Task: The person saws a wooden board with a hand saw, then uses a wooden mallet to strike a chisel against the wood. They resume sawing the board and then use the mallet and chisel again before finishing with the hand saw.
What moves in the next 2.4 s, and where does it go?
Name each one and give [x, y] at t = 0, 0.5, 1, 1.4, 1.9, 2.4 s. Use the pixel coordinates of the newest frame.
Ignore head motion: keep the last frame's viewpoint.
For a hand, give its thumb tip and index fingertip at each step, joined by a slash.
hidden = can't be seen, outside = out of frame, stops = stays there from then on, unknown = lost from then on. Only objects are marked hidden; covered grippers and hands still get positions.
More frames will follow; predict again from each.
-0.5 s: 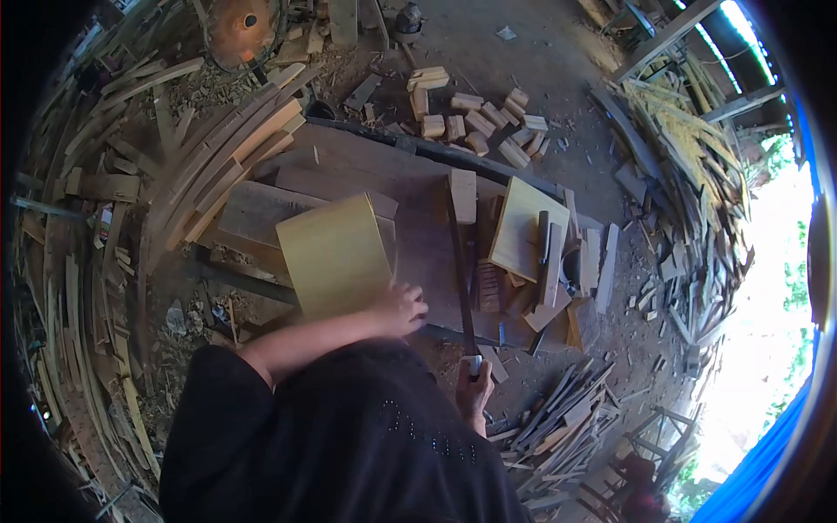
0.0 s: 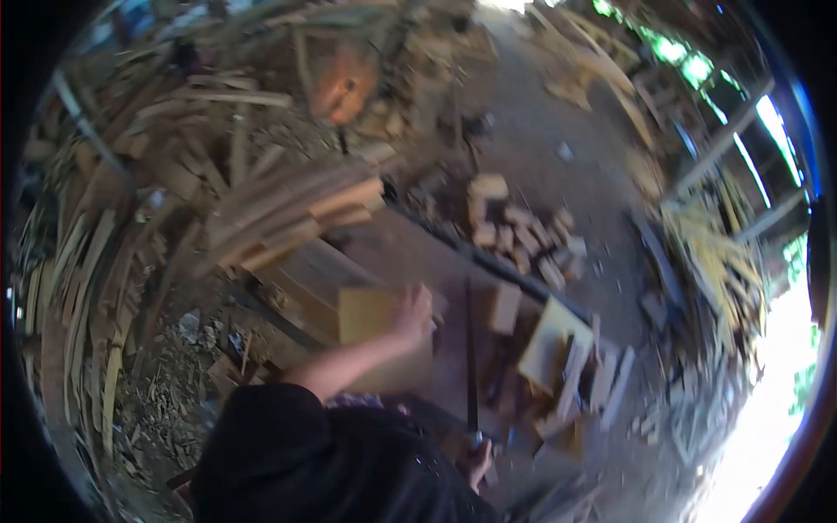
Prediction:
hand saw: [472, 377] [467, 359] [463, 359] [448, 322] [443, 313] [431, 313]
yellowish wooden box panel: [382, 333] [381, 337] [384, 337] [382, 337] [379, 331] [361, 324]
left hand: [433, 325]/[429, 294] [430, 330]/[425, 301] [423, 311]/[412, 287] [419, 309]/[412, 286] [418, 311]/[416, 291] [362, 295]/[347, 269]
right hand: [467, 439]/[475, 441] [485, 425]/[474, 429] [463, 394]/[469, 390] [443, 379]/[457, 373] [429, 373]/[433, 375] [390, 357]/[394, 367]

